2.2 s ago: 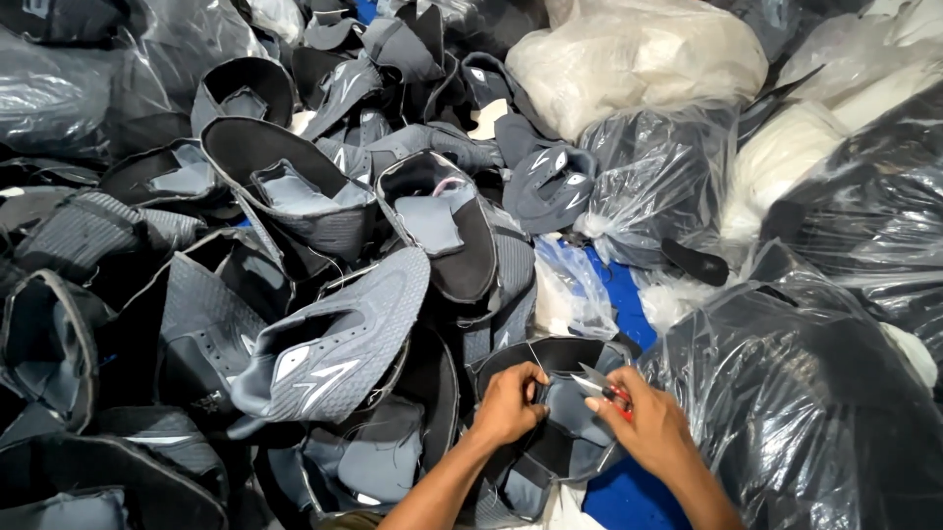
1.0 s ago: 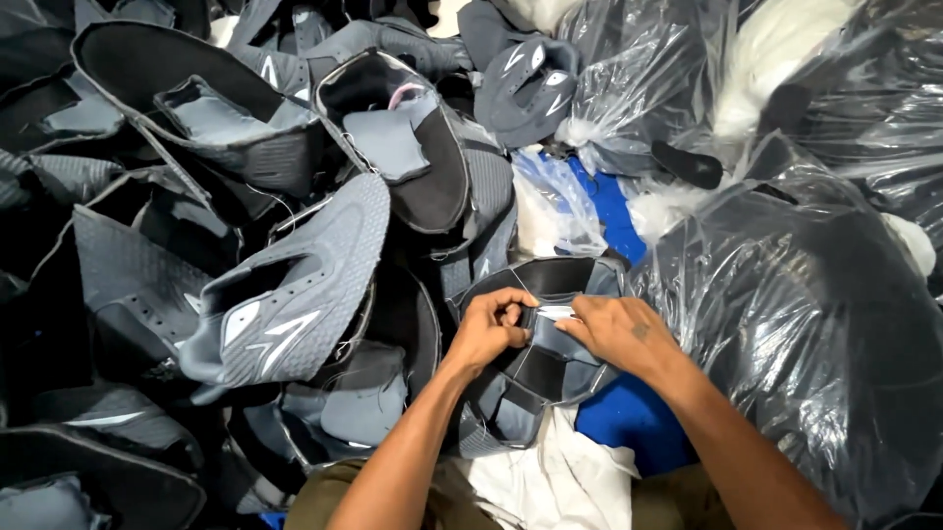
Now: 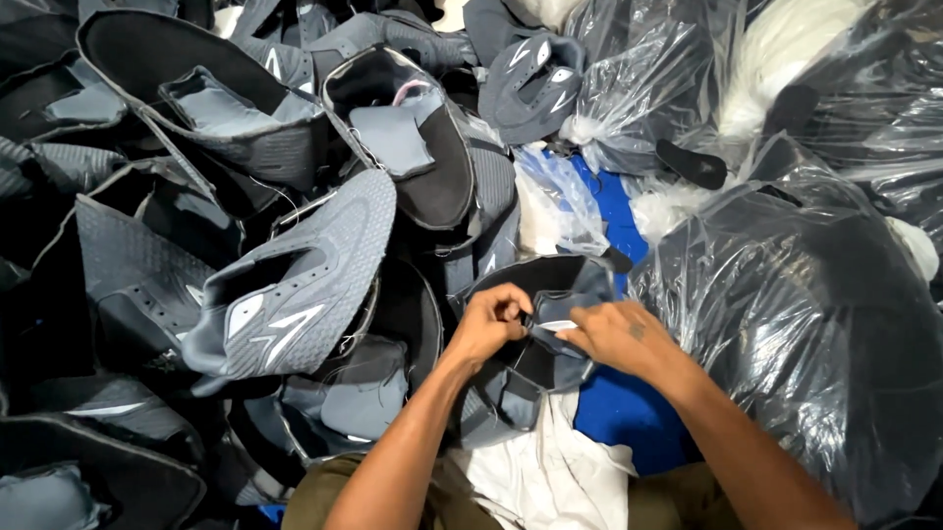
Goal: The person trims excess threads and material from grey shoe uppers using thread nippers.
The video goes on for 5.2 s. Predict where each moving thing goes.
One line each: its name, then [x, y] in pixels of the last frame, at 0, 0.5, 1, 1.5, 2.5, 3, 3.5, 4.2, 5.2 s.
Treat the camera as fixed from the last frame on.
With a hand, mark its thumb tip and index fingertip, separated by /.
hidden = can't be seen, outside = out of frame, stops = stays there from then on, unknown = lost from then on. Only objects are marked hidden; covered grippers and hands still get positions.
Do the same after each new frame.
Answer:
red-handled thread nippers: [566, 327] [591, 374] [558, 351] [551, 349] [553, 351] [549, 354] [612, 407] [783, 228] [656, 345]
grey shoe upper with white logo: [545, 324] [539, 317] [542, 315] [543, 314] [542, 314] [545, 312] [548, 311] [638, 223] [547, 368]
left hand: [527, 338]/[531, 316] [529, 366]/[513, 342] [534, 343]/[525, 342] [525, 329]/[522, 339] [528, 335]/[526, 341] [532, 340]/[527, 345] [522, 344]/[529, 344] [540, 325]/[544, 351] [524, 335]/[506, 283]
right hand: [563, 335]/[586, 327] [583, 385]/[584, 388] [549, 357]/[563, 360] [546, 354]/[561, 359] [543, 351]/[551, 357] [547, 351]/[543, 363] [613, 367]/[594, 376] [714, 259]/[750, 189] [626, 349]/[628, 330]

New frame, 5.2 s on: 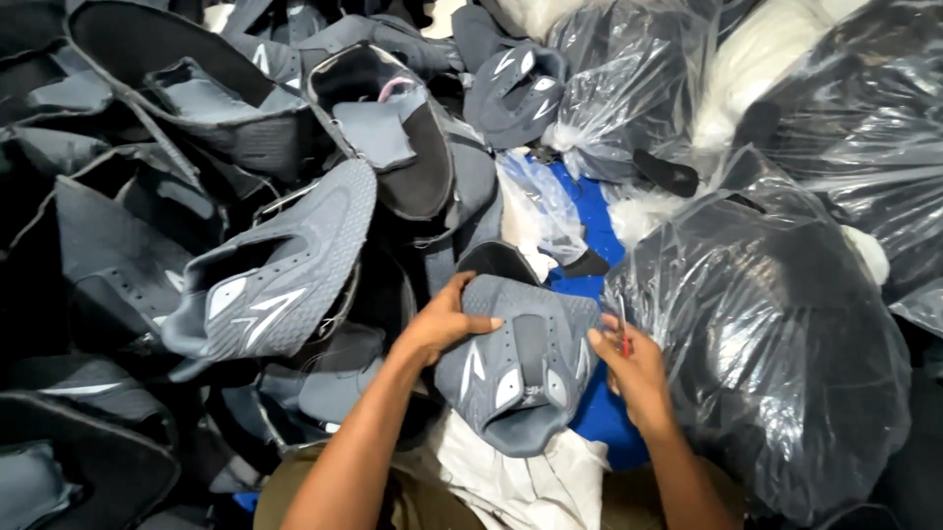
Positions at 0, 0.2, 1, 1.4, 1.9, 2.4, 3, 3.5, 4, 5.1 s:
red-handled thread nippers: [623, 336] [597, 360] [544, 383] [543, 388] [568, 377] [539, 348] [521, 339] [520, 339] [527, 326] [587, 399]
grey shoe upper with white logo: [520, 358] [515, 366] [491, 369] [483, 371] [493, 377] [487, 380] [486, 378] [484, 377] [495, 370] [508, 399]
left hand: [499, 325]/[481, 276] [492, 328]/[478, 273] [516, 340]/[504, 294] [506, 348]/[499, 309] [503, 365]/[505, 323] [501, 366]/[500, 320] [505, 364]/[499, 317] [503, 363]/[497, 315] [492, 359]/[494, 296] [515, 362]/[517, 309]
right hand: [595, 339]/[597, 322] [568, 361]/[576, 364] [516, 380]/[530, 395] [515, 383]/[534, 404] [543, 381]/[558, 358] [525, 361]/[543, 339] [510, 353]/[531, 327] [509, 348]/[531, 328] [513, 342]/[530, 318] [557, 402]/[562, 402]

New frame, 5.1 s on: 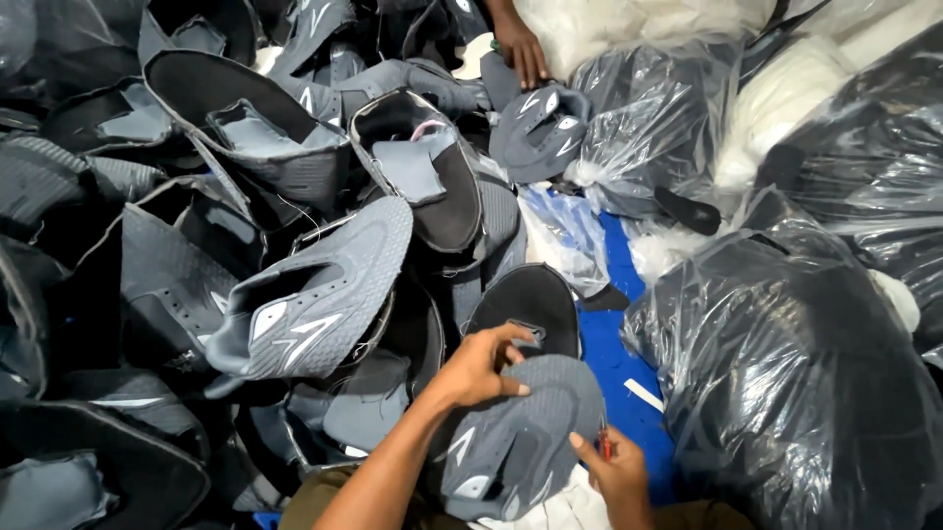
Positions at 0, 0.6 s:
red-handled thread nippers: [606, 440] [813, 382]
grey shoe upper with white logo: [522, 436] [668, 346]
left hand: [527, 398]/[530, 344] [500, 328]/[502, 325]
right hand: [574, 442]/[579, 442] [774, 368]/[797, 376]

